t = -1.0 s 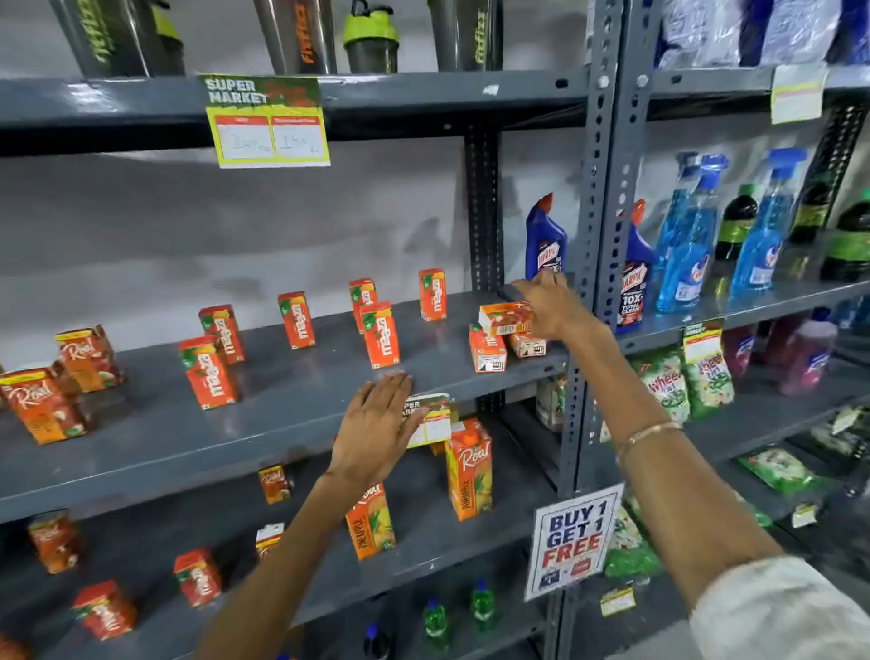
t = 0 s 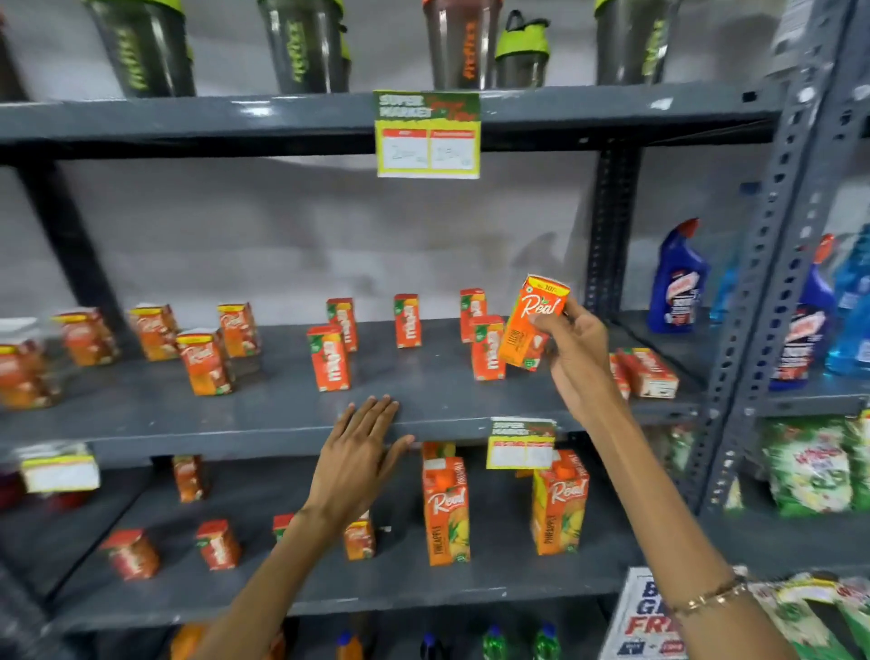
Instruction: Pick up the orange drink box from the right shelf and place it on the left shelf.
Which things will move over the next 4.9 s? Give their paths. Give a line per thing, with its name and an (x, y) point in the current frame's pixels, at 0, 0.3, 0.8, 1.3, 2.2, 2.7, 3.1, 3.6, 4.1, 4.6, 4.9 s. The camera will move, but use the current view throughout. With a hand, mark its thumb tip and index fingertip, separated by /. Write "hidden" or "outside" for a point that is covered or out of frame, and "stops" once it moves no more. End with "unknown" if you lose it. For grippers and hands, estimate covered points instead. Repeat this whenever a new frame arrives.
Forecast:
orange Real juice box: (534, 323) (348, 357) (112, 368) (102, 369) stops
orange Maaza drink box: (618, 376) (618, 376) (618, 376) (618, 376) (618, 376) (587, 366) (564, 361) (409, 361) (403, 357) stops
orange Maaza drink box: (650, 372) (650, 372) (650, 372) (650, 372) (650, 372) (650, 372) (650, 372) (650, 372) (650, 372) (633, 365) (622, 361)
left hand: (409, 437)/(394, 407) (259, 445)/(248, 418) (71, 452)/(69, 422) (53, 450)/(66, 422) (393, 444)/(381, 418) (437, 433)/(418, 402) (431, 434)/(411, 400) (379, 438)/(360, 399) (376, 439)/(360, 402) (524, 428)/(497, 394) (534, 427)/(503, 391)
right hand: (529, 318)/(535, 297) (340, 360)/(347, 330) (93, 367)/(119, 341) (82, 386)/(125, 342) (495, 389)/(500, 379) (586, 382)/(613, 380) (548, 375)/(588, 370) (383, 370)/(439, 344) (391, 385)/(436, 360) (617, 381)/(640, 359) (622, 381)/(647, 360)

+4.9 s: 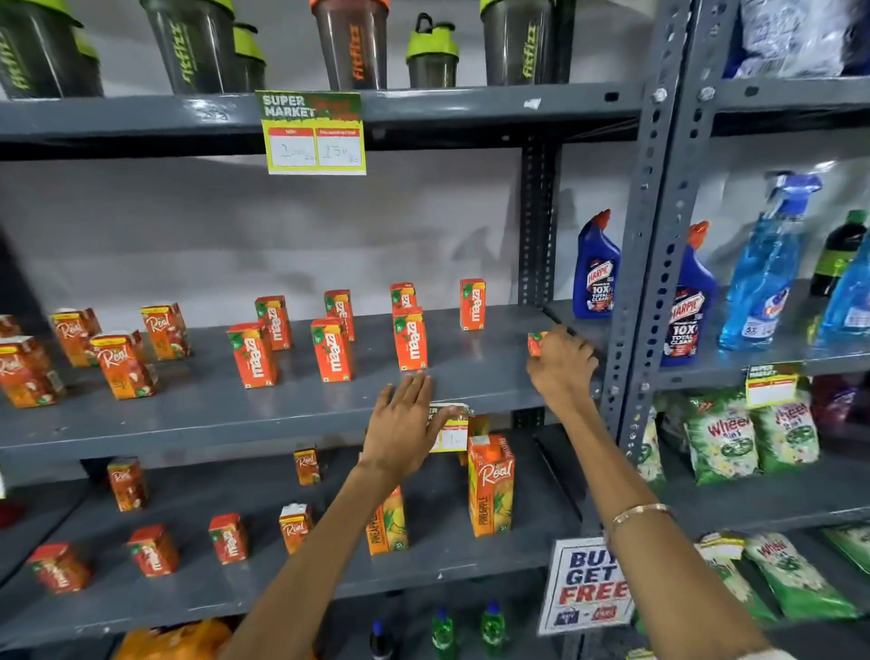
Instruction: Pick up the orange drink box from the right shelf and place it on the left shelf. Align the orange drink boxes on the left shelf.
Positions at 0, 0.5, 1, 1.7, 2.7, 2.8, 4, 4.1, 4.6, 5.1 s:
orange Real juice box: (24, 372) (24, 372) (24, 372) (24, 372) (24, 372) (24, 372) (24, 372) (24, 372) (3, 372) outside
orange Maaza drink box: (540, 344) (485, 326) (485, 328) (490, 330) (486, 330) (486, 330) (486, 330) (486, 330) hidden hidden
left hand: (451, 408)/(427, 377) (450, 407)/(428, 375) (475, 327)/(471, 326) (470, 314)/(488, 323) (307, 348)/(289, 333) (302, 335)/(317, 333) (159, 369)/(175, 359) (101, 374)/(118, 361) outside outside
right hand: (538, 362)/(561, 342) (464, 344)/(501, 314) (486, 348)/(508, 326) (482, 348)/(480, 331) (343, 362)/(357, 333) (324, 359)/(341, 341) (220, 384)/(219, 347) (166, 394)/(163, 354) outside/(17, 364) outside/(8, 372)

